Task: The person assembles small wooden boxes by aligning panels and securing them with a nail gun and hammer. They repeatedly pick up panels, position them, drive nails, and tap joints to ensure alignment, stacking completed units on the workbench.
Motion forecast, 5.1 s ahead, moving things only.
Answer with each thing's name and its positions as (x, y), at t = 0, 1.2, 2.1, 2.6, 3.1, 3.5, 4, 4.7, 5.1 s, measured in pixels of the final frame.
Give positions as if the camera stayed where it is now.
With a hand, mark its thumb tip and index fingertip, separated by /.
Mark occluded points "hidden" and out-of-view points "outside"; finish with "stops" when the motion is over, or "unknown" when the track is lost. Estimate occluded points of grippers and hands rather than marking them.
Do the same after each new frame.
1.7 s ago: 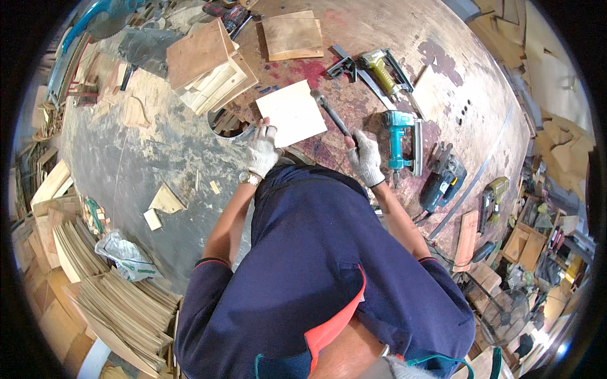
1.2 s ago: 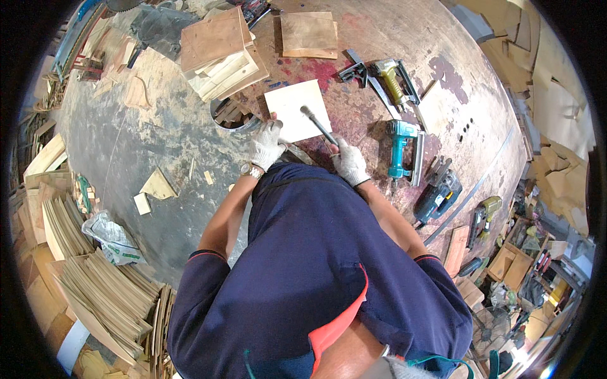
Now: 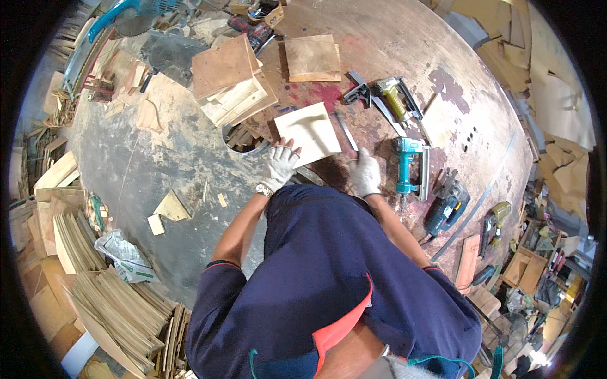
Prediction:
claw hammer: (348, 134) (382, 152) (384, 143) (388, 142) (385, 162) stops
pale plywood box: (307, 134) (226, 65) stops
brown plywood box: (312, 59) (312, 59) (301, 91) (324, 130) (316, 132) (313, 100) (308, 122) (302, 132) (301, 133)
left hand: (293, 168)/(299, 147) (293, 60)/(277, 43) (331, 95)/(326, 78) (330, 122)/(330, 108) (291, 130)/(290, 116) (264, 134)/(263, 121) (253, 143)/(253, 130) (244, 157)/(243, 144) (248, 165)/(247, 151)
right hand: (351, 153)/(356, 154) (374, 167)/(380, 167) (370, 155)/(373, 156) (374, 154)/(380, 154) (329, 140)/(336, 139) (332, 125)/(350, 113) (325, 135)/(332, 134) (322, 159)/(325, 149) (323, 157)/(325, 152)

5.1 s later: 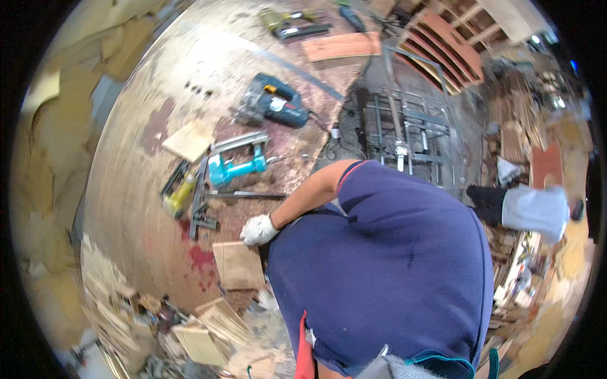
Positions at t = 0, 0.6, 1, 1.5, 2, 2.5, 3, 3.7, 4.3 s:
teal nail gun: (236, 163) (236, 163) (236, 163) (236, 163) (236, 163) (236, 163) (234, 163) (241, 229) (235, 239)
left hand: (276, 301)/(265, 303) (271, 277)/(261, 277) (272, 277)/(269, 279) (272, 277)/(271, 278) (272, 277)/(265, 278) (260, 270)/(259, 281) stops
right hand: (255, 243)/(250, 241) (267, 234)/(259, 232) (265, 232)/(260, 232) (265, 232)/(261, 231) (263, 234)/(261, 231) (245, 234)/(246, 228) (236, 181)/(230, 169) (246, 230)/(238, 224) (242, 242)/(236, 233)

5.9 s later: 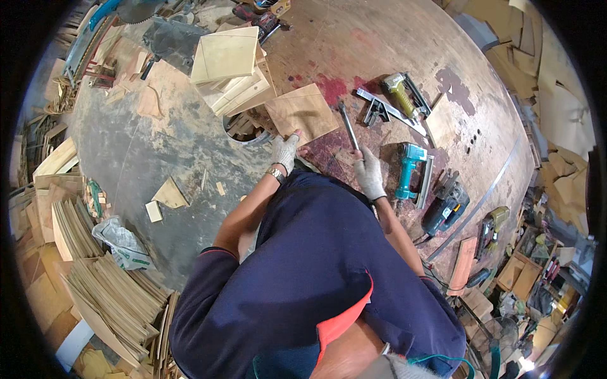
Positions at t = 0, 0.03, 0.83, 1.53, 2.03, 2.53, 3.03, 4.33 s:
claw hammer: (349, 128) (348, 127) (322, 118) (375, 119) (328, 131) (326, 114) (318, 116) (353, 124)
brown plywood box: (302, 115) (302, 114) (303, 110) (311, 102) (311, 113) (310, 114) (314, 112) (263, 80)
left hand: (299, 129)/(294, 132) (299, 129)/(294, 132) (299, 124)/(297, 130) (301, 130)/(295, 118) (306, 147)/(298, 129) (304, 147)/(296, 126) (309, 146)/(299, 125) (234, 86)/(227, 88)
right hand: (359, 153)/(358, 153) (354, 150)/(352, 151) (332, 139)/(332, 140) (368, 139)/(365, 146) (339, 146)/(341, 155) (336, 133)/(338, 142) (329, 131)/(336, 135) (350, 120)/(342, 126)

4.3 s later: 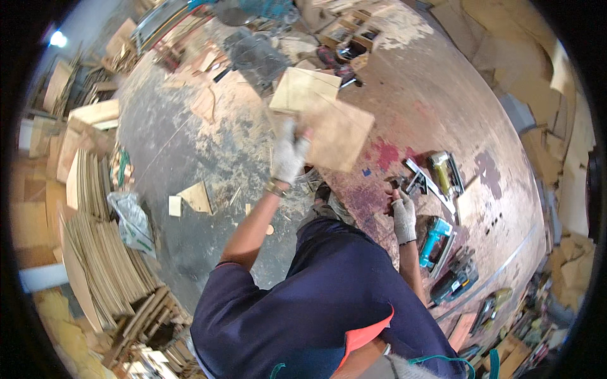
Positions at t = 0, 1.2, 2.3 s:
claw hammer: (396, 193) (400, 217) hidden
brown plywood box: (335, 134) (306, 90) (315, 137)
left hand: (310, 130)/(301, 128) (286, 93)/(275, 84) (270, 121)/(290, 123)
right hand: (395, 190)/(386, 193) (451, 155)/(457, 158) (361, 95)/(356, 111)

